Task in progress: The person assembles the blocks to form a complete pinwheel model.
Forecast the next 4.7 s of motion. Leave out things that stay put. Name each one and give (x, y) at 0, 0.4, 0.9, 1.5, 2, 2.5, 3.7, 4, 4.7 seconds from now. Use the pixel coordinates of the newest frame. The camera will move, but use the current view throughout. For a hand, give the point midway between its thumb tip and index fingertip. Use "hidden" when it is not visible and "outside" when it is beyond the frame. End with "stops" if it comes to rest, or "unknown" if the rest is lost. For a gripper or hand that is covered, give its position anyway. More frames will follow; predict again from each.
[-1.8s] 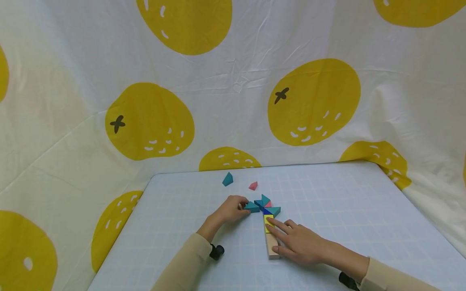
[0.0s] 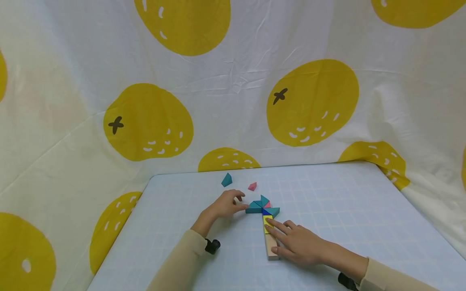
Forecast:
small pink triangular block: (253, 187) (253, 187) (252, 188) (243, 193) (238, 208) (238, 219) (241, 218) (242, 218) (249, 220)
left hand: (247, 203) (250, 191) (254, 191) (246, 198) (239, 211) (240, 221) (242, 224) (244, 224) (252, 225)

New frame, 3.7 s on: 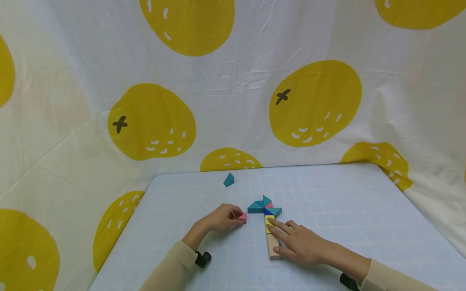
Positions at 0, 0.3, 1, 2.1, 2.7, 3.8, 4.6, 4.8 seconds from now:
small pink triangular block: (243, 217) (244, 218) (251, 220) (251, 222) (249, 225) (247, 220) (253, 215) (253, 214)
left hand: (244, 223) (246, 224) (254, 225) (254, 226) (252, 228) (248, 223) (252, 222) (252, 222)

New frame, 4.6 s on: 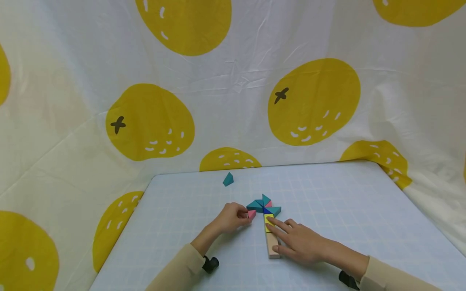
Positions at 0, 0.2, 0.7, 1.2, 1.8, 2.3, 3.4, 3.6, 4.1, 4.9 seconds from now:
left hand: (251, 221) (251, 221) (256, 222) (257, 221) (258, 220) (259, 220) (225, 185) (225, 184) (228, 185) (228, 190)

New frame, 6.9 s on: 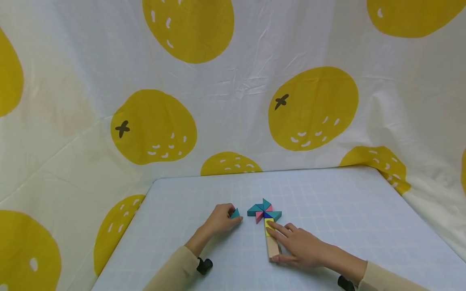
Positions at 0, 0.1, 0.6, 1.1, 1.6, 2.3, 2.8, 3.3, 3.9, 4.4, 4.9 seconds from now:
teal triangular block: (236, 214) (237, 215) (237, 220) (237, 222) (237, 221) (244, 228) (255, 230) (259, 229) (261, 227) (261, 225) (261, 222)
left hand: (238, 219) (238, 218) (237, 220) (236, 221) (236, 226) (244, 233) (255, 235) (259, 236) stops

